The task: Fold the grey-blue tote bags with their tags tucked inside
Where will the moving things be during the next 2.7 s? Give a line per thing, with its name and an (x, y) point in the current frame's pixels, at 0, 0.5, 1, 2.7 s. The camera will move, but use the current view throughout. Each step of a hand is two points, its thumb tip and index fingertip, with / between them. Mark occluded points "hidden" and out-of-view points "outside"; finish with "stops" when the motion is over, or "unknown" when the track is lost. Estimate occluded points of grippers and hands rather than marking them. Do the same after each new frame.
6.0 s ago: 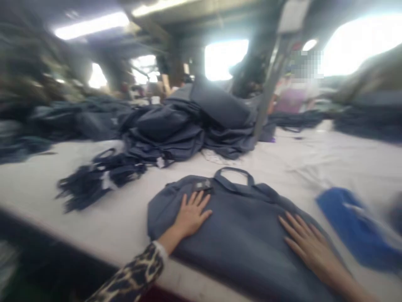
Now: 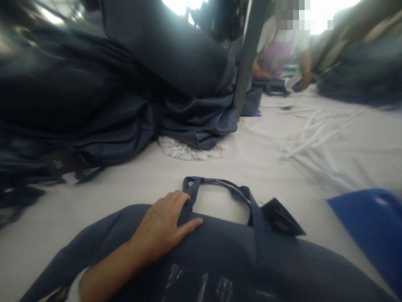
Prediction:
grey-blue tote bag with black tags: (210, 264) (207, 265) (201, 277) (202, 264)
left hand: (199, 213)/(190, 203) (181, 202)/(178, 190) (188, 292)/(166, 293) (217, 237)/(205, 221)

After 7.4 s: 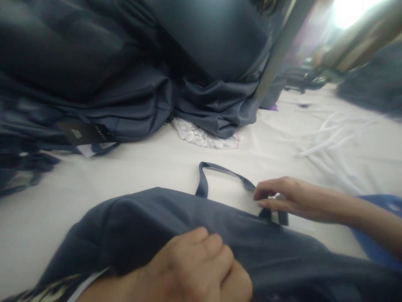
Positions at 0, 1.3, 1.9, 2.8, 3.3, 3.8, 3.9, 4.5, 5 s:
grey-blue tote bag with black tags: (207, 247) outside outside hidden hidden hidden hidden hidden hidden
left hand: (236, 267)/(227, 278) outside/(266, 287) outside/(266, 289) unknown

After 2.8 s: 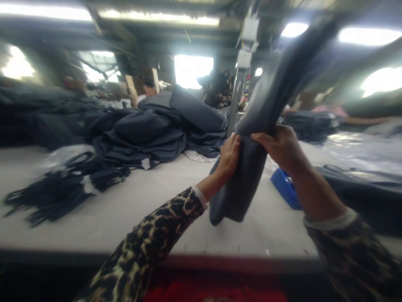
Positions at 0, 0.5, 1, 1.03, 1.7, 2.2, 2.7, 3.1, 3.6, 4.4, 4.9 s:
grey-blue tote bag with black tags: (254, 138) (220, 211) (185, 185) (185, 185) (185, 185) (185, 185) (185, 185) (196, 194) (200, 200) (215, 211) (216, 215)
right hand: (250, 137)/(250, 139) (209, 232)/(200, 221) (218, 238)/(213, 214) (219, 239)/(213, 215) (211, 193)/(209, 192) (188, 179)/(190, 180) (191, 170)/(188, 173) (199, 170)/(198, 172) (203, 175)/(206, 173) (206, 216)/(200, 208) (205, 218)/(198, 209)

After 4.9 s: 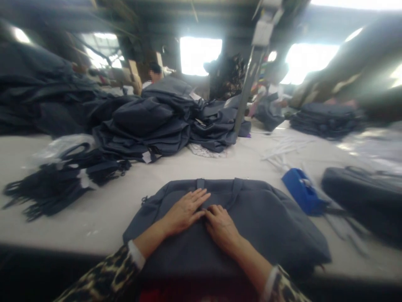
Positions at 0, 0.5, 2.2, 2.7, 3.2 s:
grey-blue tote bag with black tags: (223, 226) (223, 226) (270, 202) hidden outside
left hand: (200, 212)/(208, 197) (203, 223)/(213, 209) (238, 184)/(242, 174) outside (396, 278)/(400, 280)
right hand: (208, 223)/(201, 212) (239, 298)/(233, 301) (275, 208)/(275, 201) unknown

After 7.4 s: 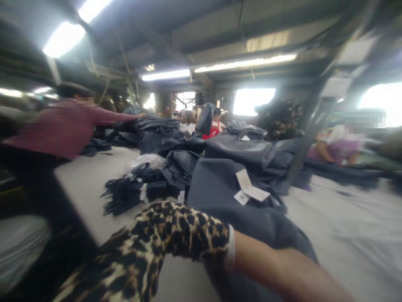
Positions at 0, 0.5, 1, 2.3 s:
grey-blue tote bag with white tags: hidden (257, 272) outside outside

